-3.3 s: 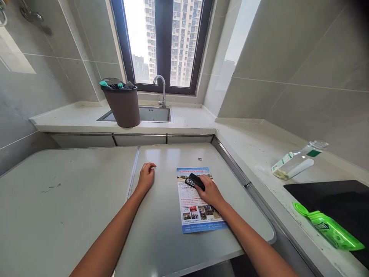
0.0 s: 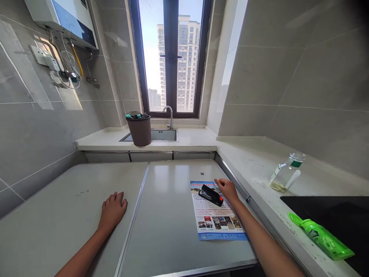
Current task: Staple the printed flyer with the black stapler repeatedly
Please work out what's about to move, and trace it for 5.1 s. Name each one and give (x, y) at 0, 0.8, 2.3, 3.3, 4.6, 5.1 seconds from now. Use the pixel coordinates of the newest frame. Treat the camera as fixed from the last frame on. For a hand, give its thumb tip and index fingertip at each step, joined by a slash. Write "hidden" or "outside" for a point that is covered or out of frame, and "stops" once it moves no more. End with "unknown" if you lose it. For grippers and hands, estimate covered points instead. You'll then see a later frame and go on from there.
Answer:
black stapler: (211, 195) (186, 199) (152, 202) stops
printed flyer: (217, 210) (188, 216) (150, 219) stops
right hand: (214, 180)/(219, 188) (181, 184)/(180, 176) (159, 182)/(162, 175) (220, 185)/(220, 191) stops

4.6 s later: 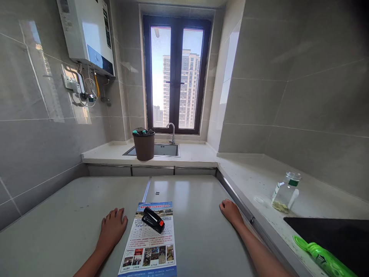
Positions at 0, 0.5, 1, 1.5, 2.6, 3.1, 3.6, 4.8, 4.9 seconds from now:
black stapler: (153, 220) (153, 220) (153, 220) (153, 220) (155, 217) (187, 214) stops
printed flyer: (151, 239) (151, 239) (151, 239) (151, 239) (156, 241) (193, 237) (192, 237) (188, 235) (188, 235)
left hand: (123, 217)/(122, 210) (123, 217)/(122, 210) (123, 217)/(122, 210) (123, 216)/(122, 210) (124, 217)/(123, 210) (124, 217)/(123, 210) (151, 215)/(155, 217) (175, 223)/(179, 215) (175, 223)/(178, 217)
right hand: (222, 203)/(223, 209) (222, 203)/(223, 209) (222, 203)/(223, 209) (222, 203)/(223, 209) (156, 226)/(153, 217) (189, 222)/(185, 214) (189, 223)/(186, 211) (199, 204)/(197, 213) (200, 204)/(197, 213)

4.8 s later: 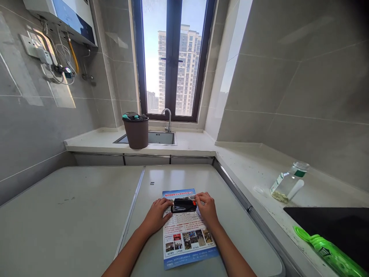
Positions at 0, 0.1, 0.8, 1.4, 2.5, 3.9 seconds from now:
left hand: (170, 214)/(175, 206) (170, 214)/(174, 208) (172, 212)/(173, 207) (163, 194)/(165, 195) (160, 192)/(167, 197) (162, 197)/(166, 199)
right hand: (196, 195)/(194, 203) (197, 195)/(194, 204) (188, 201)/(187, 198) (192, 205)/(183, 197) (185, 212)/(174, 210) (182, 213)/(175, 212)

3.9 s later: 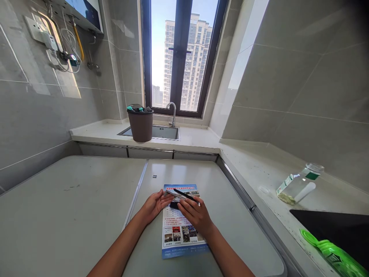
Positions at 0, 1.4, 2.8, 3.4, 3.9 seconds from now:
small strip of staples: hidden hidden (208, 193) (206, 182) (206, 182)
left hand: (165, 190)/(168, 192) (179, 218)/(178, 211) (159, 187)/(163, 195) (152, 183)/(154, 189) (155, 187)/(156, 193)
right hand: (184, 207)/(177, 206) (185, 206)/(181, 200) (213, 189)/(210, 194) (208, 189)/(206, 190) (206, 191)/(204, 186)

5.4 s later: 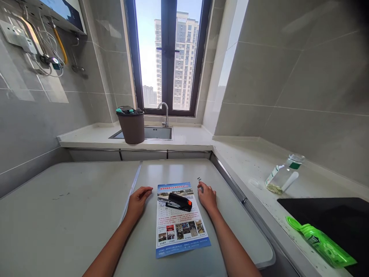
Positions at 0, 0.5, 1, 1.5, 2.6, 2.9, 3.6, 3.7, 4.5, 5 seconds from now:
black stapler: (179, 202) (179, 202) (179, 202) (179, 202) (179, 202) (179, 203) (176, 210) (176, 210) (198, 191) (195, 195)
printed flyer: (180, 219) (180, 219) (180, 219) (180, 219) (180, 219) (180, 219) (180, 219) (180, 219) (175, 226) (165, 219)
left hand: (151, 191)/(153, 190) (157, 195)/(159, 192) (163, 198)/(164, 199) (163, 199)/(165, 198) (159, 200)/(162, 198) (158, 200)/(160, 198) (166, 208)/(163, 210) (165, 207)/(162, 210) (153, 194)/(156, 191) (148, 188)/(147, 185)
right hand: (200, 190)/(197, 186) (200, 190)/(198, 185) (200, 190)/(197, 189) (200, 188)/(197, 188) (202, 187)/(198, 187) (186, 196)/(184, 192) (176, 213)/(173, 205) (176, 213)/(173, 204) (201, 194)/(198, 187) (197, 197)/(192, 189)

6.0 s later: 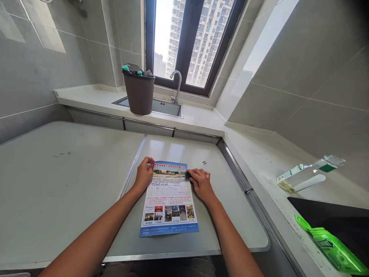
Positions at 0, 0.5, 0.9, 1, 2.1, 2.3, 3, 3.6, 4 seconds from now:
black stapler: (191, 175) (190, 176) (194, 176) (194, 176) (177, 178) (175, 181) (207, 185) stops
printed flyer: (170, 198) (169, 197) (170, 197) (170, 198) (172, 199) (172, 200) (208, 202) stops
left hand: (154, 164)/(154, 163) (153, 164)/(154, 164) (154, 164)/(154, 164) (154, 164)/(154, 164) (158, 170)/(161, 168) (157, 166)/(158, 164) (150, 167)/(156, 167) (140, 166)/(141, 167) (142, 167)/(143, 166)
right hand: (192, 177)/(185, 170) (191, 178)/(184, 171) (192, 181)/(183, 174) (192, 181)/(183, 174) (180, 182)/(180, 176) (177, 186)/(176, 179) (209, 190)/(208, 183) (229, 173)/(228, 183) (223, 175)/(223, 183)

